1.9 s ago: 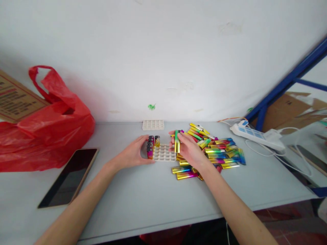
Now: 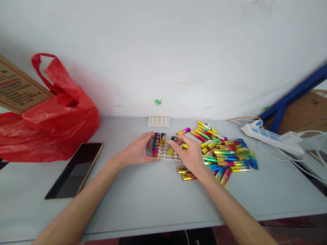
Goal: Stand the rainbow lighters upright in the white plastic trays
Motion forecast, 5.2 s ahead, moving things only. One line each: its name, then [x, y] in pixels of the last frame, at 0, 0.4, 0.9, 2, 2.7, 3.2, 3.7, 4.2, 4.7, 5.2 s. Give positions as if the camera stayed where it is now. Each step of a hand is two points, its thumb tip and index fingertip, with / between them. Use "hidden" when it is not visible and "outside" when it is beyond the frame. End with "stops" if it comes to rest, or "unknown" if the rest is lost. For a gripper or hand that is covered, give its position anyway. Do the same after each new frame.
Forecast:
green and gold lighter: [172, 146] [165, 142] [163, 141] [163, 141] [163, 141] [163, 141] [163, 141] [163, 141] hidden hidden
magenta and gold lighter: [183, 131] [183, 131] [183, 131] [187, 136] [183, 145] [182, 144] [178, 141] [167, 146] [163, 144] [163, 144]
right hand: [169, 141]/[172, 143] [162, 143]/[164, 143] [183, 138]/[183, 140] [187, 130]/[185, 130] [174, 143]/[184, 153] [173, 141]/[182, 152] [172, 141]/[173, 147] [167, 146]/[166, 149] [170, 148]/[170, 147] [201, 157]/[197, 149]

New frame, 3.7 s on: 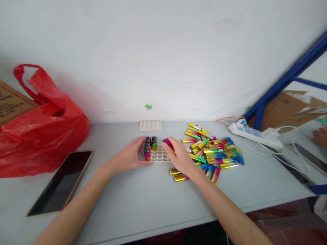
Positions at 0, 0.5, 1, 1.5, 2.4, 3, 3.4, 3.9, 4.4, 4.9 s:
magenta and gold lighter: [169, 144] [158, 149] [154, 148] [154, 148] [154, 148] [154, 148] [154, 148] [154, 148] [154, 148] hidden
green and gold lighter: hidden hidden hidden [191, 151] [172, 142] [177, 146] [178, 146] [171, 146] [158, 152] [154, 152]
right hand: [162, 144]/[165, 150] [158, 149]/[158, 152] [162, 151]/[162, 150] [192, 158]/[188, 150] [169, 141]/[168, 142] [169, 144]/[176, 152] [170, 145]/[177, 153] [165, 144]/[169, 151] [156, 151]/[160, 156] [157, 152]/[161, 152]

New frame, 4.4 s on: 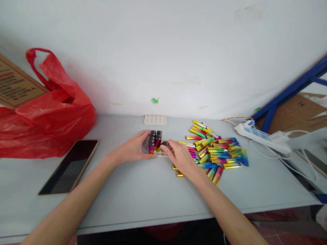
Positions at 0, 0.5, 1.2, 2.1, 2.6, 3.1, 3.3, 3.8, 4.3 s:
red and gold lighter: hidden hidden [186, 148] [177, 138] [182, 144] [182, 144] [179, 143] [166, 148] [158, 148]
right hand: [160, 145]/[164, 151] [161, 146]/[165, 146] [187, 149]/[187, 149] [174, 135]/[172, 143] [173, 142]/[181, 152] [173, 143]/[180, 152] [170, 141]/[173, 146] [166, 144]/[167, 152] [154, 153]/[160, 154]

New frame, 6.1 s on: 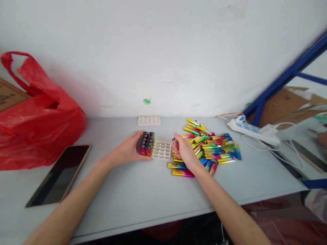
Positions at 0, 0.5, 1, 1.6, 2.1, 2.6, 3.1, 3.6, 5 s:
red and gold lighter: [188, 136] [188, 136] [188, 136] [188, 136] [181, 137] [176, 138] [177, 133] [175, 143] [165, 147]

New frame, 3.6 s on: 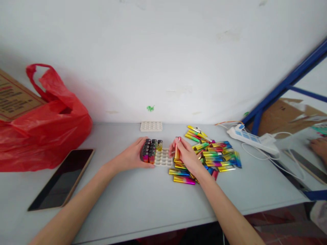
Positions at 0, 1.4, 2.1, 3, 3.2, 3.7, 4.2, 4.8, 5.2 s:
red and gold lighter: [177, 149] [168, 153] [162, 147] stops
silver and gold lighter: [194, 128] [194, 128] [194, 128] [193, 129] [188, 134] [184, 128] [173, 139] [177, 141] [177, 142]
green and gold lighter: hidden hidden hidden [191, 137] [185, 141] [178, 146] hidden hidden hidden
right hand: [174, 138]/[173, 147] [165, 146]/[169, 156] [161, 147]/[163, 149] [195, 131]/[192, 129] [191, 137]/[189, 135] [185, 129]/[186, 127] [171, 129]/[172, 140] [171, 139]/[179, 150] [170, 141]/[177, 151]

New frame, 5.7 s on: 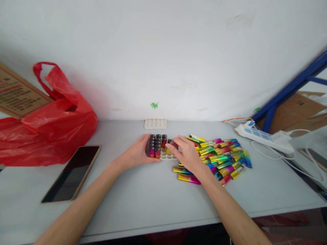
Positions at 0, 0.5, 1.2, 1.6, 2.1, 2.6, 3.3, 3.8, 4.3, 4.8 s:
green and gold lighter: hidden hidden [181, 143] [182, 136] [181, 141] [180, 146] [180, 145] [171, 148] [166, 150] [165, 149]
right hand: [167, 143]/[172, 150] [162, 148]/[166, 149] [185, 147]/[185, 145] [182, 133]/[184, 133] [172, 137]/[179, 147] [172, 144]/[178, 153] [171, 143]/[176, 150] [166, 146]/[169, 149] [165, 152]/[168, 155] [192, 154]/[192, 157]

